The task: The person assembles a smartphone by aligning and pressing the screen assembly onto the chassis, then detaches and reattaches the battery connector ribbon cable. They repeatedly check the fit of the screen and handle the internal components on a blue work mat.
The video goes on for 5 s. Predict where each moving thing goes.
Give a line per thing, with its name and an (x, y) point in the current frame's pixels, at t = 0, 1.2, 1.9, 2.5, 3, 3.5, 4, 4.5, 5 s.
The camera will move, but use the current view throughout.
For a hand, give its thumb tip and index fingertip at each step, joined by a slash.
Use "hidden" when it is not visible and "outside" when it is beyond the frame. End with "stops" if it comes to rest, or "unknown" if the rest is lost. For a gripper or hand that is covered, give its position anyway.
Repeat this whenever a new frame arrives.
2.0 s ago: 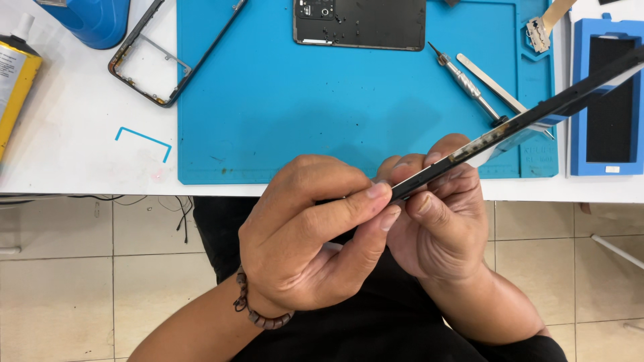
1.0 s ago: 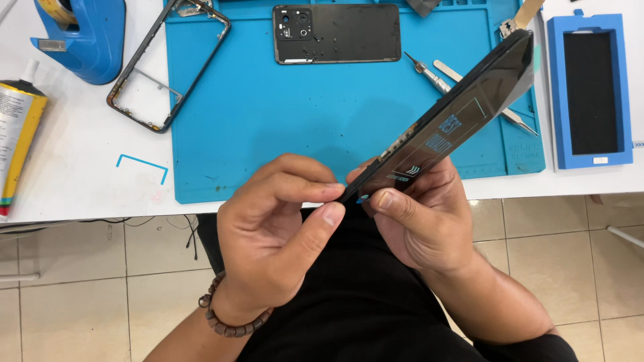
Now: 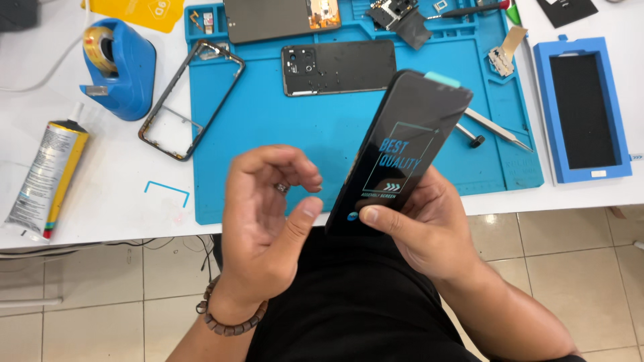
black smartphone with new screen and open back: (401, 153) (335, 179) (333, 182) (337, 170) (335, 143) (335, 146) stops
left hand: (314, 198)/(297, 159) (336, 204)/(282, 113) (328, 208)/(271, 101) (321, 203)/(283, 97) (333, 170)/(295, 66) (334, 175)/(303, 62) (333, 179)/(312, 75) (330, 178)/(314, 76) (332, 179)/(315, 78)
right hand: (366, 214)/(375, 177) (355, 244)/(343, 150) (346, 242)/(320, 166) (347, 219)/(326, 158) (340, 189)/(325, 133) (337, 193)/(326, 136) stops

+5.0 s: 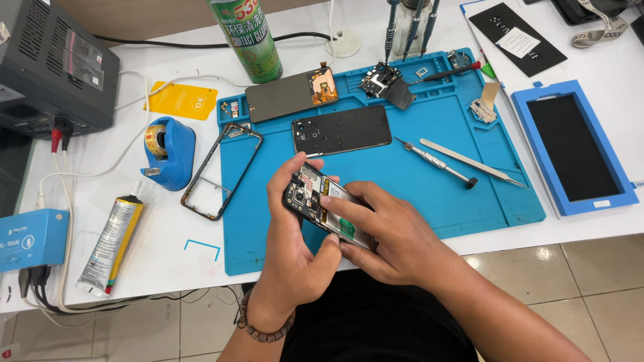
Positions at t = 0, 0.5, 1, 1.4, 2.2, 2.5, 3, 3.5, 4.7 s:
black smartphone with new screen and open back: (330, 207) (330, 208) (330, 210) (330, 210) (330, 210) (336, 210) (342, 224) (359, 213) (342, 223)
left hand: (329, 233)/(308, 158) (330, 235)/(307, 159) (328, 236)/(307, 162) (329, 238)/(307, 161) (328, 236)/(304, 159) (337, 236)/(278, 155) (346, 260)/(320, 179) (321, 212)/(311, 172) (294, 216)/(287, 206)
right hand: (338, 243)/(326, 200) (338, 243)/(326, 200) (339, 244)/(325, 202) (338, 244)/(326, 202) (339, 243)/(325, 201) (345, 249)/(343, 184) (344, 264)/(339, 199) (387, 235)/(341, 195) (371, 244)/(356, 217)

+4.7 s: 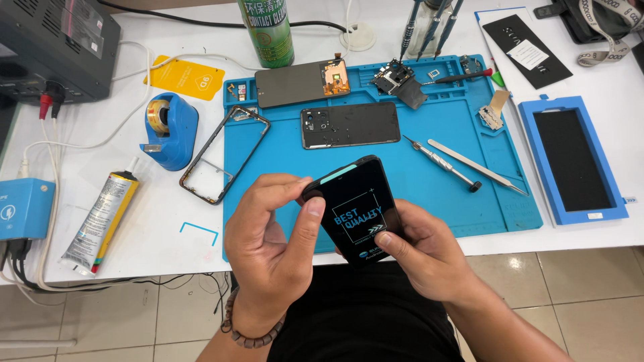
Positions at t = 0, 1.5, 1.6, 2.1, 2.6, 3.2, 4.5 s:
black smartphone with new screen and open back: (356, 213) (378, 174) (365, 187) (346, 189) (346, 190) (349, 192) (357, 235)
left hand: (313, 201)/(307, 190) (274, 195)/(252, 166) (299, 203)/(276, 163) (324, 222)/(291, 164) (317, 216)/(286, 171) (342, 239)/(299, 175) (348, 256)/(362, 196)
right hand: (381, 237)/(366, 210) (402, 199)/(389, 167) (394, 204)/(378, 180) (380, 194)/(356, 184) (384, 192)/(357, 187) (375, 216)/(373, 190) (379, 208)/(386, 174)

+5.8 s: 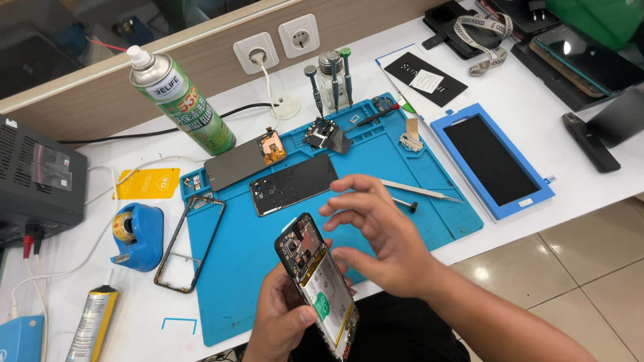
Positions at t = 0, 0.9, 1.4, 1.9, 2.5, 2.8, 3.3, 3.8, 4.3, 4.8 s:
black smartphone with new screen and open back: (318, 284) (309, 268) (304, 266) (302, 277) (299, 279) (302, 280) (302, 281) (305, 280) (300, 277) (295, 276)
left hand: (313, 305)/(322, 240) (304, 288)/(297, 234) (298, 282)/(289, 232) (294, 290)/(299, 237) (291, 292)/(300, 237) (295, 295)/(303, 243) (292, 293)/(309, 250) (297, 293)/(313, 252) (291, 293)/(302, 236) (291, 290)/(299, 237)
right hand: (335, 249)/(330, 205) (317, 319)/(305, 240) (318, 315)/(298, 238) (309, 250)/(301, 219) (306, 254)/(294, 228) (310, 250)/(290, 223) (305, 244)/(283, 209) (306, 242)/(287, 210) (314, 267)/(303, 233) (310, 287)/(301, 245)

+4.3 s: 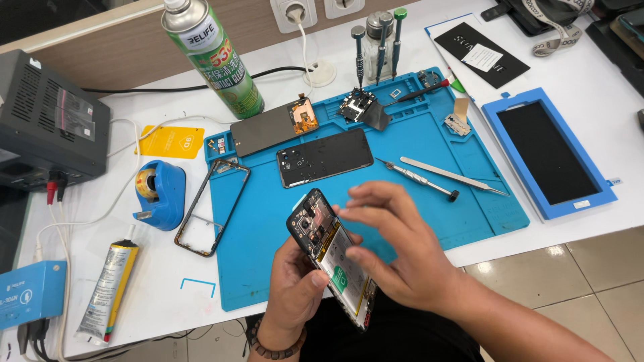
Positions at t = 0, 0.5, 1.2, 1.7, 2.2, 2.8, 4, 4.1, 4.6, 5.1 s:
black smartphone with new screen and open back: (332, 257) (329, 256) (321, 241) (314, 239) (304, 233) (307, 234) (309, 234) (315, 234) (326, 260) (321, 260)
left hand: (325, 274)/(334, 213) (325, 270)/(333, 215) (326, 262)/(308, 204) (322, 258)/(300, 202) (309, 258)/(254, 189) (308, 258)/(275, 194) (296, 265)/(242, 198) (290, 271)/(234, 204) (287, 258)/(272, 231) (280, 263)/(267, 247)
right hand: (351, 249)/(341, 212) (346, 269)/(335, 223) (333, 283)/(316, 231) (331, 276)/(306, 234) (324, 264)/(302, 231) (322, 268)/(302, 237) (335, 267)/(313, 231) (351, 261)/(323, 226) (369, 254)/(326, 241) (365, 261)/(348, 246)

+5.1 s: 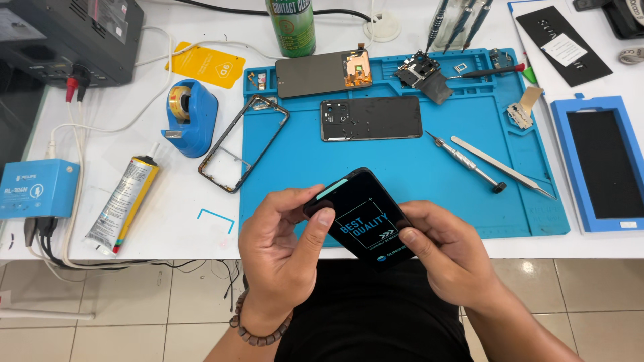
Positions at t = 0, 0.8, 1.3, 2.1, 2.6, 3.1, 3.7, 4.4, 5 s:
black smartphone with new screen and open back: (364, 221) (361, 226) (352, 238) (373, 246) (372, 256) (373, 214) (368, 222) (412, 184) (429, 189)
left hand: (327, 214)/(316, 194) (329, 219)/(318, 187) (328, 218)/(323, 214) (334, 242)/(332, 229) (317, 255)/(312, 244) (334, 245)/(304, 187) (357, 238)/(335, 183) (386, 253)/(360, 226) (370, 245)/(362, 236)
right hand: (405, 233)/(388, 215) (393, 237)/(392, 212) (386, 245)/(383, 224) (396, 259)/(405, 223) (406, 269)/(406, 253) (420, 216)/(415, 204) (387, 246)/(373, 226) (411, 216)/(402, 190) (409, 230)/(405, 198)

